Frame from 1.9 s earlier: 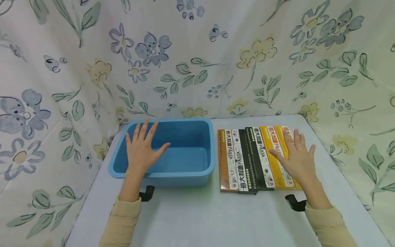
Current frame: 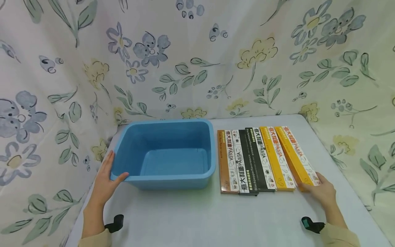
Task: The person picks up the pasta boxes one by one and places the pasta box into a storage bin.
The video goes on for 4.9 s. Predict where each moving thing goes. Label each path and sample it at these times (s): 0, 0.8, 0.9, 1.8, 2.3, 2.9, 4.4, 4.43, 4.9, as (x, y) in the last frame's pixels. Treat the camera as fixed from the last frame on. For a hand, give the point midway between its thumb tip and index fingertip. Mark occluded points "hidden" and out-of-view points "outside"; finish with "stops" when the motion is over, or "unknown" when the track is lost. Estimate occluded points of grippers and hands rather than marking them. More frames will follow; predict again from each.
yellow pasta box: hidden (300, 154) (300, 153) (280, 137) (266, 135) (246, 139) (200, 148) (199, 148) (185, 152)

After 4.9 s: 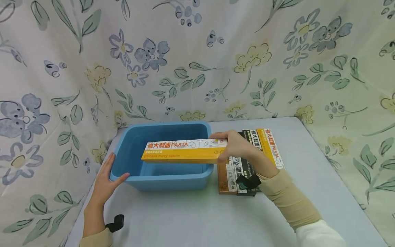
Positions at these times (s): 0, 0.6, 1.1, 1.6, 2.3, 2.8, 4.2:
yellow pasta box: (184, 152) (174, 160) (172, 162) (164, 165) (166, 166) (171, 170) (171, 170)
right hand: (212, 150) (190, 153) (180, 156) (172, 158) (176, 164) (175, 156) (279, 167)

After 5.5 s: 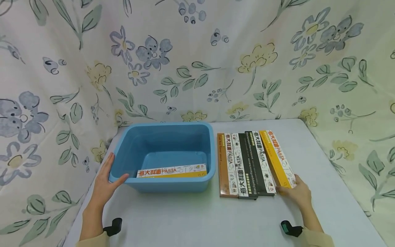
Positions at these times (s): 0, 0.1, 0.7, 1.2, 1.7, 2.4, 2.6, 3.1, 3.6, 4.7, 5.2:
yellow pasta box: (277, 158) (277, 158) (280, 158) (282, 152) (284, 146) (284, 141) (284, 139) (283, 135) (271, 128) (228, 126) (210, 128)
right hand: (287, 182) (288, 181) (293, 180) (296, 174) (298, 169) (299, 164) (300, 164) (299, 160) (288, 153) (251, 147) (235, 145)

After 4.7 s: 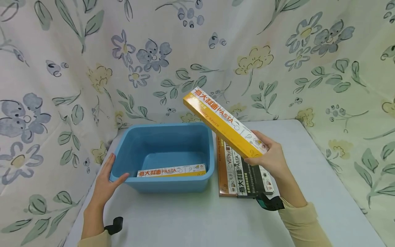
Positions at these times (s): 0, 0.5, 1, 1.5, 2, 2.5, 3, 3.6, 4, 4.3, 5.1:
yellow pasta box: (226, 126) (208, 128) (192, 133) (181, 144) (179, 150) (183, 151) (178, 150) (167, 152) (165, 152) (172, 159) (172, 159)
right hand: (249, 145) (233, 143) (219, 144) (207, 146) (202, 148) (196, 146) (187, 145) (177, 149) (176, 147) (175, 143) (176, 115)

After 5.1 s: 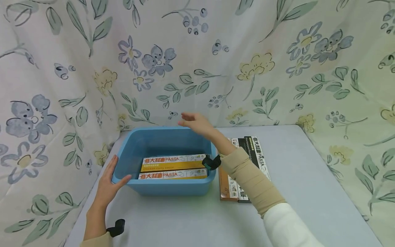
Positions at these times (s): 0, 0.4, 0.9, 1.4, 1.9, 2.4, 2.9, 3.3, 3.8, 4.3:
black pasta box: (257, 158) (257, 158) (257, 158) (257, 158) (259, 164) (262, 163) (262, 163) (262, 163) (263, 162) (266, 159)
right hand: (179, 118) (205, 117) (242, 141) (269, 167) (269, 186) (275, 187) (269, 185) (271, 185) (274, 184) (277, 181)

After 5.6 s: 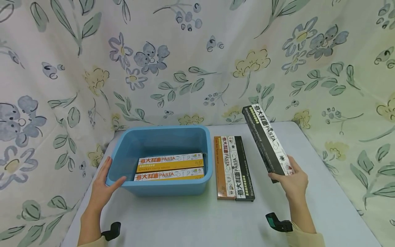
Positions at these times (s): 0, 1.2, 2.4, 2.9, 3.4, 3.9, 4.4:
black pasta box: (268, 142) (220, 139) (174, 157) (170, 167) (168, 168) (162, 170) (162, 170)
right hand: (279, 166) (243, 159) (201, 157) (192, 162) (182, 164) (173, 166) (173, 166)

